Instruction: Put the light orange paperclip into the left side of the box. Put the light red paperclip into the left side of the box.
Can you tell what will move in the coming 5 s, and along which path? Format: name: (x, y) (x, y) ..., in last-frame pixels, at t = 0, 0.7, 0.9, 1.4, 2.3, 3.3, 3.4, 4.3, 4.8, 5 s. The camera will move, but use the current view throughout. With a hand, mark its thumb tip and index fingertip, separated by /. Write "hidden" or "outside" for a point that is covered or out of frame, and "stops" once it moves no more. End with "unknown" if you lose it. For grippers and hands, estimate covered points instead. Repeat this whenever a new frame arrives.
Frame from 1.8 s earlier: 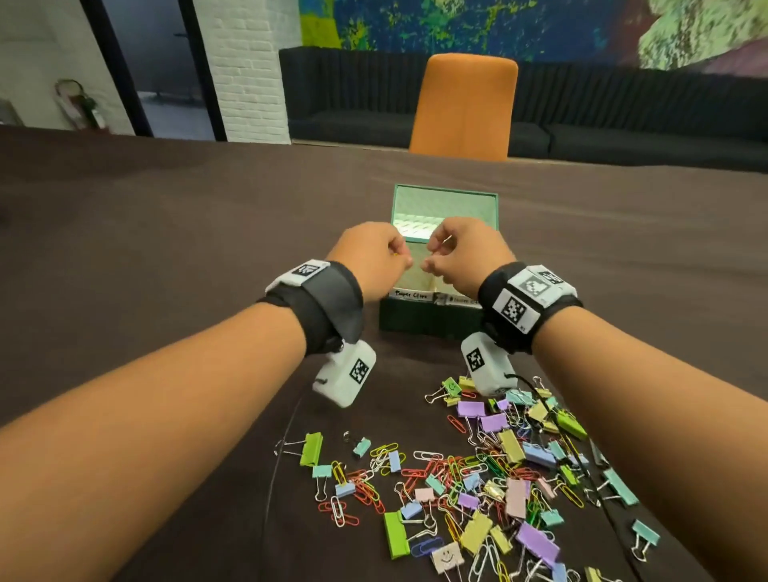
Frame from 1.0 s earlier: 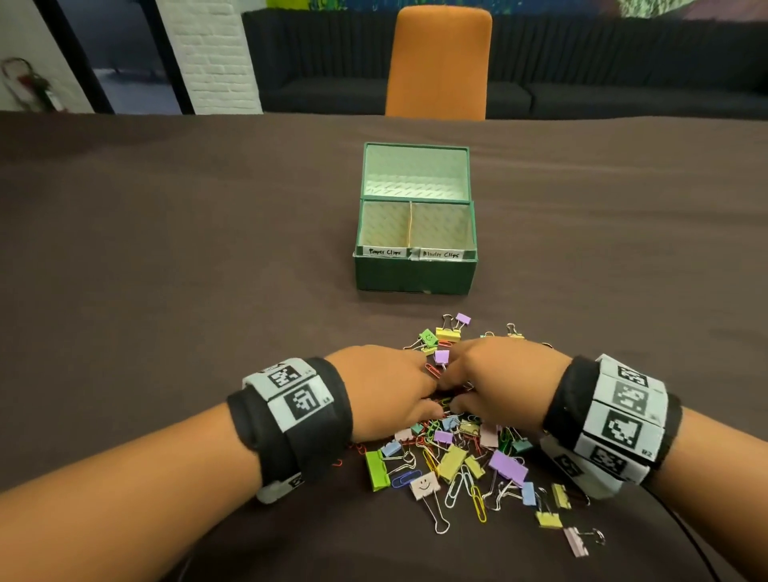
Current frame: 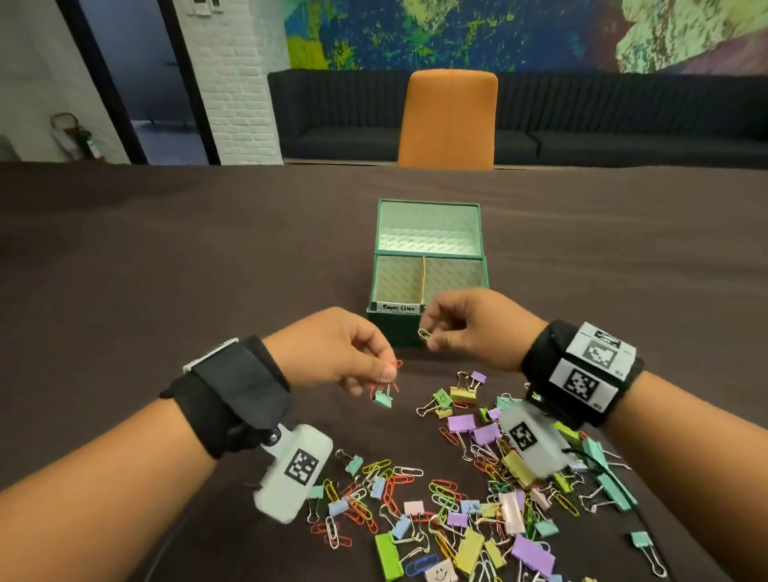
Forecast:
small mint binder clip: (383, 398) (386, 455) (386, 455) (386, 455) (386, 455) (386, 455) (386, 455) (386, 455) (407, 439) (438, 330)
small mint binder clip: (354, 464) (354, 464) (354, 464) (354, 464) (354, 464) (354, 464) (354, 464) (354, 464) (347, 459) (358, 422)
orange-red paperclip: hidden hidden hidden hidden (411, 432) (383, 282) (387, 275) hidden hidden hidden
left hand: (394, 375)/(391, 370) (394, 273)/(389, 270) (408, 319)/(411, 310) (454, 508)/(456, 480) (404, 433)/(408, 438) (377, 286)/(382, 285) (381, 278)/(387, 278) (358, 440)/(363, 423) (349, 464)/(342, 452) (355, 426)/(349, 414)
right hand: (430, 345)/(426, 335) (425, 347)/(426, 349) (479, 439)/(470, 441) (468, 503)/(465, 494) (437, 485)/(426, 483) (404, 291)/(409, 288) (399, 282)/(404, 282) (401, 471)/(372, 450) (410, 447)/(405, 436) (444, 334)/(442, 326)

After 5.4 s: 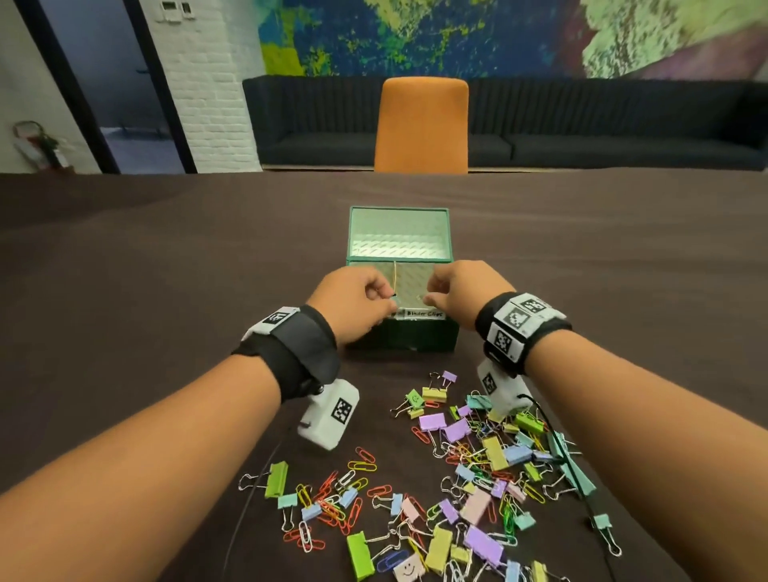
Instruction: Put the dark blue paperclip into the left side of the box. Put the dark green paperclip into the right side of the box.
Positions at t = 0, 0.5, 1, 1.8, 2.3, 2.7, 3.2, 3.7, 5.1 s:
red paperclip: hidden hidden hidden (327, 487) (337, 477) (324, 462) (340, 309) hidden hidden
small light blue binder clip: hidden hidden hidden (363, 506) (363, 506) (363, 506) (363, 506) (363, 506) (367, 486)
left hand: (394, 303)/(389, 299) (377, 342)/(386, 331) (305, 522)/(319, 473) (287, 453)/(287, 448) (352, 492)/(338, 471) (321, 462)/(323, 460) (339, 306)/(341, 304) (351, 341)/(356, 336) (316, 541)/(303, 534)
right hand: (426, 296)/(433, 291) (427, 355)/(417, 346) (359, 486)/(345, 452) (374, 475)/(364, 478) (378, 464)/(368, 468) (378, 359)/(372, 360) (373, 296)/(368, 297) (391, 419)/(379, 410) (387, 481)/(375, 486)

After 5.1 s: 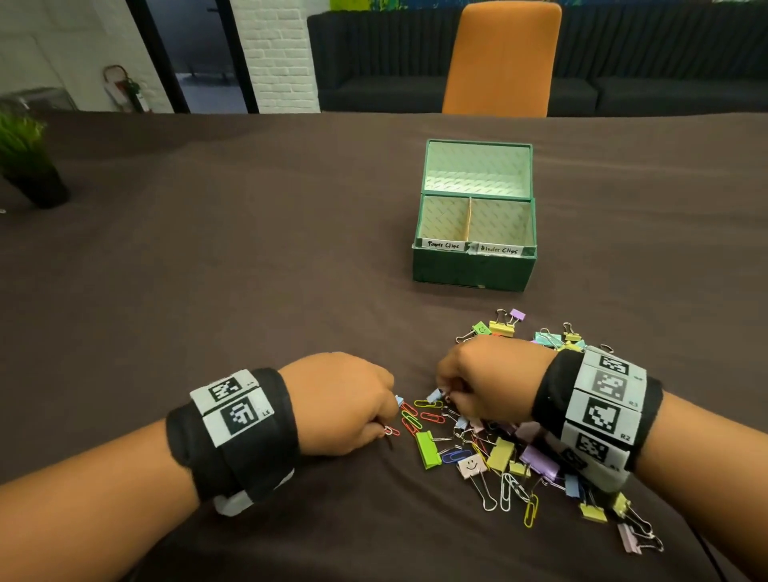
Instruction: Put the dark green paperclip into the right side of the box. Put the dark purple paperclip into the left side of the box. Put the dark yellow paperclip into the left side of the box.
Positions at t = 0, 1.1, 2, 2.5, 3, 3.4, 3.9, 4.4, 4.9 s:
small mint binder clip: (365, 400) (365, 400) (365, 400) (372, 398) (377, 403) (360, 370) hidden hidden hidden
small light blue binder clip: (434, 395) (431, 369) hidden hidden hidden hidden hidden hidden hidden
small light blue binder clip: (397, 403) (397, 403) (397, 403) (404, 378) (411, 356) (413, 353) stops
left hand: (390, 427)/(377, 422) (416, 236)/(410, 247) (437, 237)/(455, 238) (370, 417)/(363, 393) (381, 412)/(379, 391) (368, 377)/(365, 364) (383, 404)/(391, 402) (396, 402)/(420, 400) (413, 426)/(424, 422)
right hand: (454, 391)/(442, 395) (456, 215)/(445, 216) (424, 377)/(414, 369) (385, 406)/(400, 384) (400, 373)/(391, 357) (408, 402)/(368, 398) (427, 384)/(417, 391) (441, 388)/(430, 389) (428, 433)/(415, 397)

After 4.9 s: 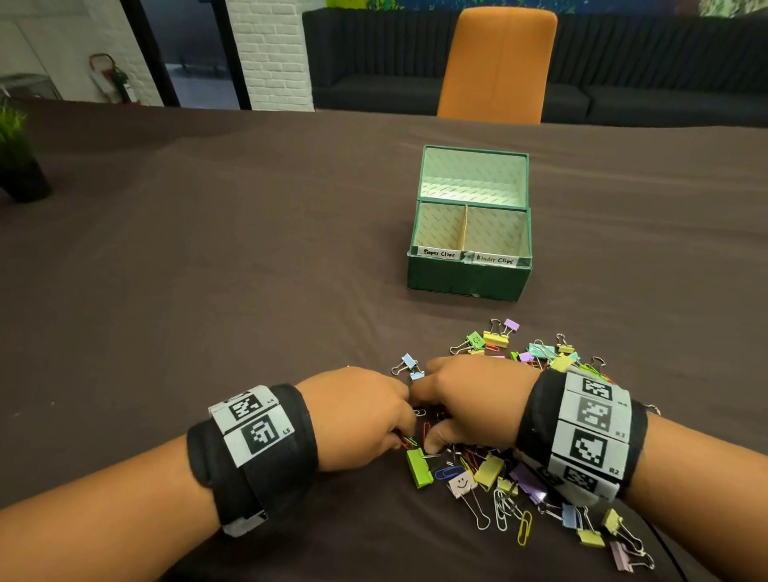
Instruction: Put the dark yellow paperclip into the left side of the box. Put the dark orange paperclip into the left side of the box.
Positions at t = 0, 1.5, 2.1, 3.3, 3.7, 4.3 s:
small light blue binder clip: (408, 361) (408, 361) (379, 364) hidden hidden (398, 371)
yellow paperclip: hidden hidden hidden hidden (452, 421) (440, 266)
red paperclip: hidden (443, 404) (443, 404) hidden hidden (461, 285)
left hand: (406, 439)/(418, 435) (430, 239)/(443, 228) (384, 370)/(389, 364) (447, 426)/(457, 405) (447, 416)/(442, 417) (432, 261)/(433, 268)
right hand: (421, 447)/(408, 409) (467, 237)/(457, 225) (468, 416)/(432, 377) (479, 416)/(452, 410) (478, 419)/(464, 420) (474, 281)/(469, 284)

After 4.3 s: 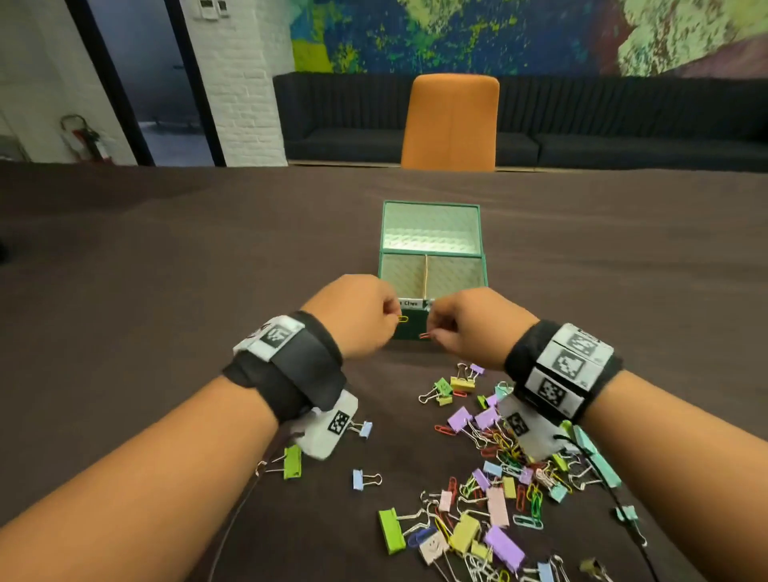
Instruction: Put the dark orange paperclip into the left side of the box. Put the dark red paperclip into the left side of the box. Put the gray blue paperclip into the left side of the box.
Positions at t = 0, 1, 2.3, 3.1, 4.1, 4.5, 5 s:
pink smiley binder clip: (433, 547) (433, 547) (433, 547) (404, 558) (370, 578) stops
large pale yellow binder clip: (464, 534) (464, 534) (464, 534) (437, 549) hidden hidden hidden
left hand: (393, 315)/(395, 322) (441, 510)/(434, 495) (448, 292)/(456, 286) (425, 527)/(421, 524) (430, 538)/(444, 514) (460, 556)/(451, 551) outside
right hand: (435, 332)/(431, 334) (478, 491)/(467, 471) (512, 449)/(490, 430) outside/(539, 559) (511, 579)/(479, 555) outside/(481, 578) (514, 477)/(508, 470)

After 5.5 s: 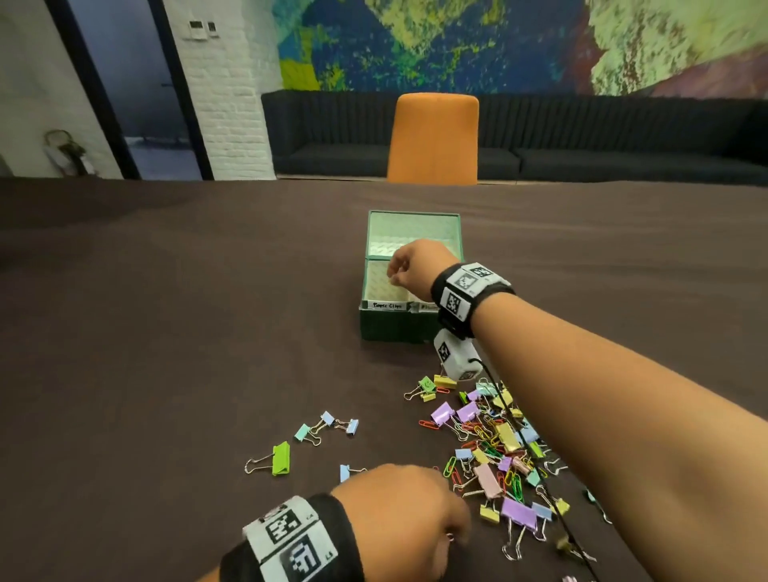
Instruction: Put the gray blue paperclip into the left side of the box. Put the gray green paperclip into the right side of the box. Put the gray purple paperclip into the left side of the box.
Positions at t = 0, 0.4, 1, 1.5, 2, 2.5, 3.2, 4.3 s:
pink smiley binder clip: (359, 561) (359, 561) (359, 561) (359, 561) (360, 535) (324, 428) hidden hidden
pale pink binder clip: outside outside outside outside (554, 470) (440, 270) hidden hidden
left hand: (448, 532)/(476, 534) (383, 317)/(400, 319) (385, 286)/(380, 285) outside/(385, 546) (376, 574)/(395, 533) (345, 454)/(344, 438) (448, 283)/(444, 264) (435, 493)/(425, 487)
right hand: (394, 281)/(389, 280) (450, 402)/(440, 377) (587, 556)/(580, 538) outside/(549, 572) (554, 509)/(553, 490) (435, 277)/(433, 265) (569, 489)/(554, 479) (461, 481)/(444, 484)

